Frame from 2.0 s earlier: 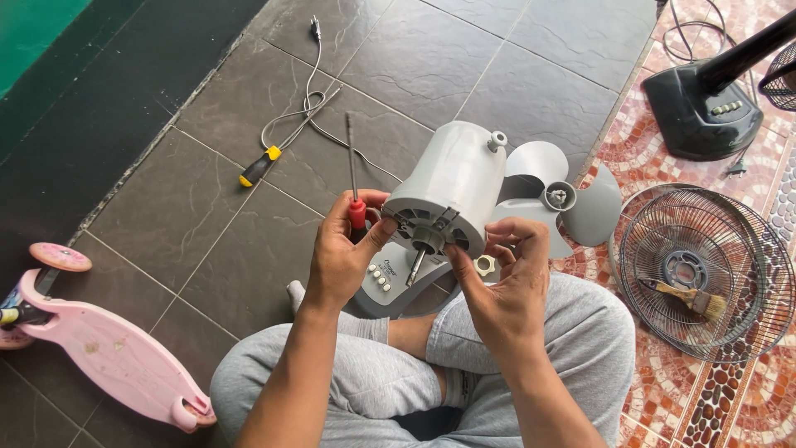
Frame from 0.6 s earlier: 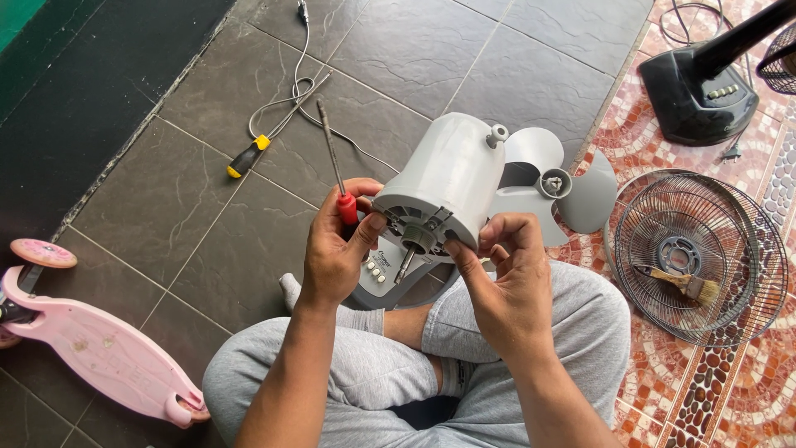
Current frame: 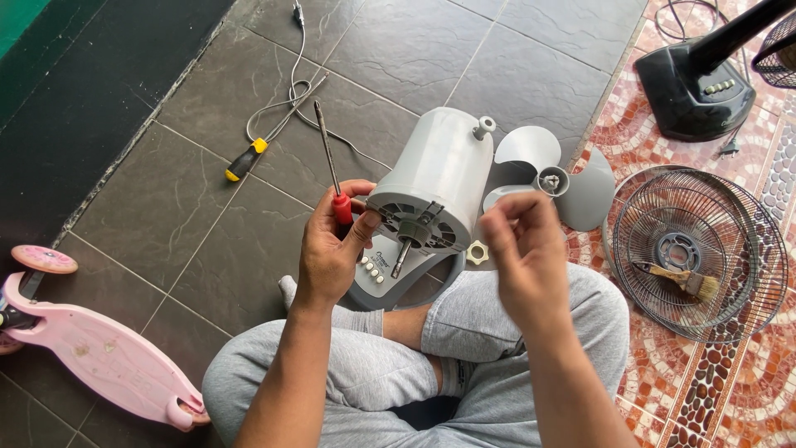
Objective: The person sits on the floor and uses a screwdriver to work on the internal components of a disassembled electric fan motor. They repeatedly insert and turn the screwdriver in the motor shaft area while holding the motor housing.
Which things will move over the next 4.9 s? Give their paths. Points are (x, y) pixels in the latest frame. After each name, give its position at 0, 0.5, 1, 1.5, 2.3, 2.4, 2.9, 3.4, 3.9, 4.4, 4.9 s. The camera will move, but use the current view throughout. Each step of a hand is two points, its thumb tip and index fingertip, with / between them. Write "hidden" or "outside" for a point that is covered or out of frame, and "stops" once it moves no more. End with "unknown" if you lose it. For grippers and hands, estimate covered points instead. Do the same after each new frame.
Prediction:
red and black screwdriver: (341, 207) (341, 204) (344, 200) (400, 182) outside outside (539, 3) (548, 14) (554, 12) (549, 27) (546, 8)
grey table fan body with motor housing: (428, 184) (430, 180) (464, 152) stops
small grey oscillation knob: (484, 126) (484, 128) (462, 125) stops
left hand: (377, 214)/(373, 189) (380, 214)/(374, 189) (349, 232)/(361, 154) (356, 208)/(388, 173) outside (604, 11)/outside (575, 45)/outside (597, 51)/(559, 7) (571, 33)/outside (570, 58)/(555, 20) (561, 27)/outside
right hand: (486, 218)/(497, 211) (486, 135)/(484, 118) (501, 128)/(484, 100) (479, 168)/(462, 133) (463, 146)/(455, 136) (459, 149)/(453, 142) (457, 150)/(453, 149) (467, 146)/(462, 133) (476, 140)/(470, 118) (480, 127)/(477, 108) (479, 110)/(472, 93)

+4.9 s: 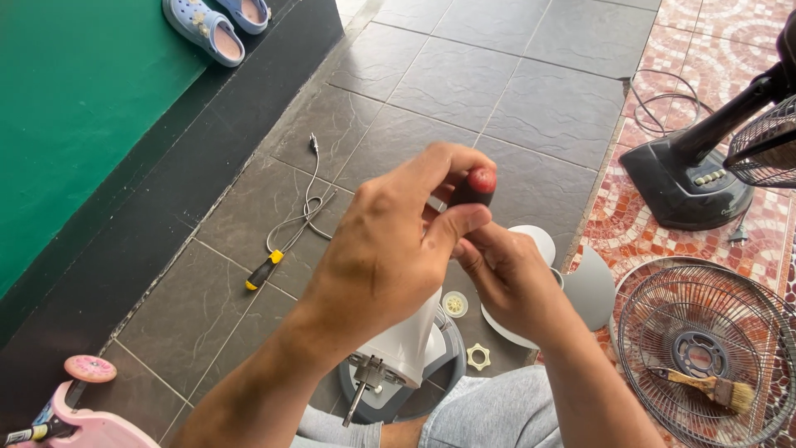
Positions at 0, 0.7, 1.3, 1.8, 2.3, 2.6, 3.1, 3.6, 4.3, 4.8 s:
red and black screwdriver: (473, 193) (460, 191) (447, 181) (467, 199) (455, 187) (444, 190) (451, 197) (443, 199) (445, 191) (449, 190)
left hand: (488, 211)/(484, 182) (530, 211)/(472, 168) (501, 196)/(455, 158) (523, 219)/(490, 158) (491, 215)/(468, 169) (492, 195)/(489, 137) (464, 214)/(491, 178) (502, 206)/(460, 162) (488, 207)/(473, 174) (476, 209)/(468, 166)
right hand: (449, 245)/(444, 227) (439, 244)/(440, 210) (445, 223)/(439, 201) (444, 228)/(432, 185) (447, 235)/(432, 195) (434, 232)/(429, 184) (451, 237)/(446, 181) (436, 237)/(432, 207) (447, 232)/(450, 194) (436, 239)/(435, 209)

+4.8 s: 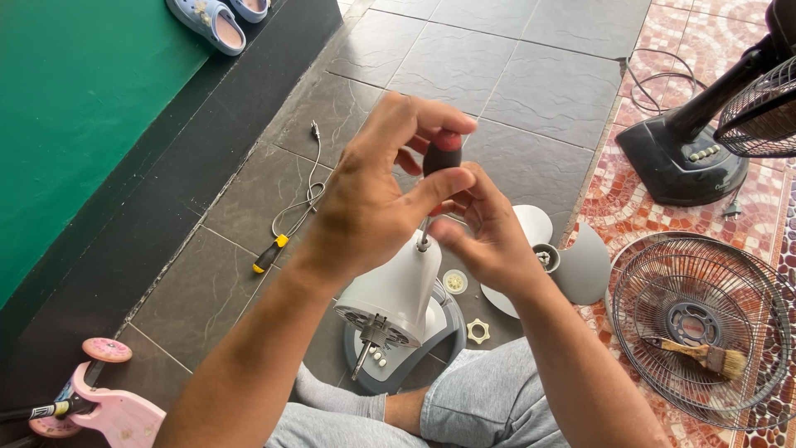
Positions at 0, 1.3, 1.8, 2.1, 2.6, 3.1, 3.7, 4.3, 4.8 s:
red and black screwdriver: (442, 161) (434, 155) (435, 156) (398, 135) (363, 134) (362, 164) (343, 218) (325, 241) (300, 258)
small grey oscillation knob: (422, 244) (422, 244) (418, 238) (421, 237) (425, 228) (463, 219) (466, 278) (448, 287) (449, 285)
left hand: (468, 179)/(460, 136) (467, 178)/(444, 114) (476, 181)/(425, 141) (443, 165)/(384, 126) (409, 151)/(355, 118) (359, 145)/(318, 124) (307, 189)/(307, 193) (285, 223)/(298, 225) (252, 255)/(257, 250)
right hand: (433, 217)/(432, 187) (430, 221)/(430, 182) (423, 229)/(424, 197) (421, 247)/(419, 217) (436, 234)/(433, 214) (476, 216)/(466, 201) (483, 257)/(447, 226) (487, 238)/(440, 214) (431, 260)/(430, 223)

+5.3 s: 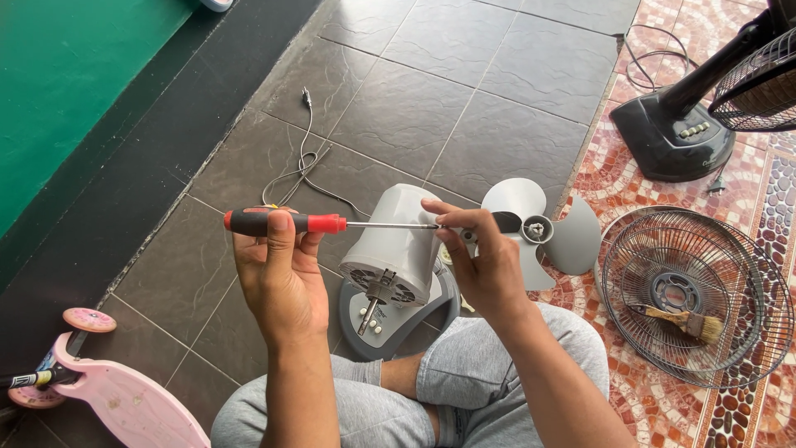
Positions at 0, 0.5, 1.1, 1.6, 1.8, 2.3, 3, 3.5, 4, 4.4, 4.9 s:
red and black screwdriver: (318, 223) (303, 248) (251, 303) (408, 365) (421, 351) (410, 305) (410, 302) (411, 302) (413, 301) (419, 303) (406, 343)
small grey oscillation knob: (469, 236) (499, 243) hidden hidden hidden hidden hidden hidden hidden hidden hidden
left hand: (276, 217)/(276, 215) (253, 246)/(253, 229) (190, 306)/(196, 292) (423, 385)/(383, 344) (444, 364)/(409, 333) (425, 316)/(402, 291) (428, 314)/(404, 287) (428, 315)/(404, 286) (430, 314)/(406, 285) (438, 315)/(411, 288) (417, 356)/(374, 316)
right hand: (439, 229)/(445, 219) (491, 218)/(480, 215) (473, 253)/(466, 251) (468, 307)/(470, 308) (464, 312)/(470, 317) (462, 271)/(460, 273) (471, 288)/(471, 287) (472, 283)/(466, 282) (467, 283)/(468, 277) (468, 286)/(472, 277) (459, 257)/(467, 256)

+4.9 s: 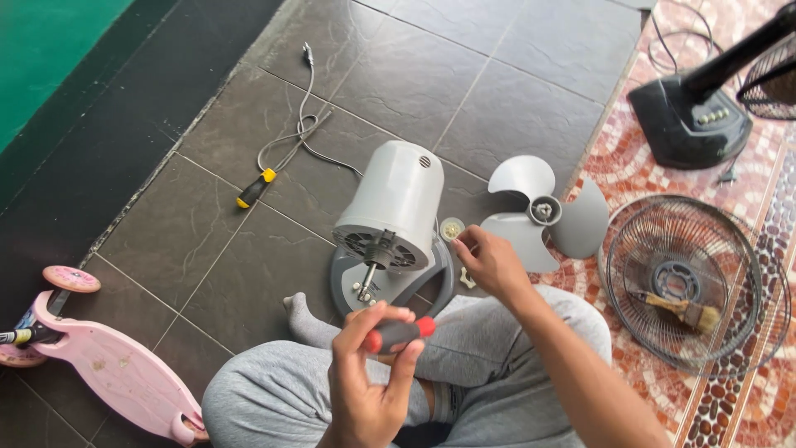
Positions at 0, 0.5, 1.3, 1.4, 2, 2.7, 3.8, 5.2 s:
red and black screwdriver: (407, 332) (299, 317) (318, 254) (318, 252) (318, 254) (319, 249) stops
left hand: (417, 346)/(375, 305) (281, 296)/(263, 255) (343, 245)/(344, 223) (343, 244)/(344, 223) (342, 247)/(346, 225) (343, 240)/(348, 221) stops
right hand: (454, 245)/(462, 244) (422, 306)/(462, 159) (413, 273)/(427, 168) (412, 273)/(427, 167) (425, 270)/(434, 181) (444, 206)/(445, 170) (440, 203)/(439, 174) (431, 272)/(440, 262)

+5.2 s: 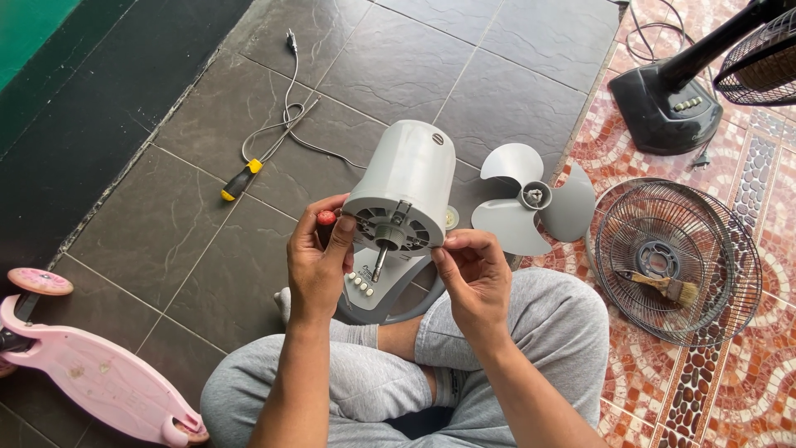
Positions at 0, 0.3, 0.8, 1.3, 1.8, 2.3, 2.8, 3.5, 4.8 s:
red and black screwdriver: (326, 229) (326, 232) (323, 240) (317, 237) (315, 232) (329, 237) (334, 230) (329, 233) (237, 250)
grey table fan body with motor housing: (400, 190) (400, 190) (401, 192) (396, 193) (394, 191) (397, 183) (396, 175) (390, 174) (391, 191)
left hand: (349, 220)/(352, 202) (349, 223)/(354, 205) (357, 228)/(345, 207) (355, 226)/(341, 211) (354, 228)/(337, 215) (362, 227)/(346, 197) (364, 218)/(352, 189) (371, 223)/(349, 197) (90, 266)/(149, 236)
right hand: (439, 255)/(449, 244) (437, 258)/(446, 248) (431, 258)/(444, 248) (431, 254)/(439, 246) (424, 252)/(438, 245) (398, 223)/(406, 202) (397, 212)/(405, 205) (394, 227)/(412, 198) (413, 246)/(427, 179)

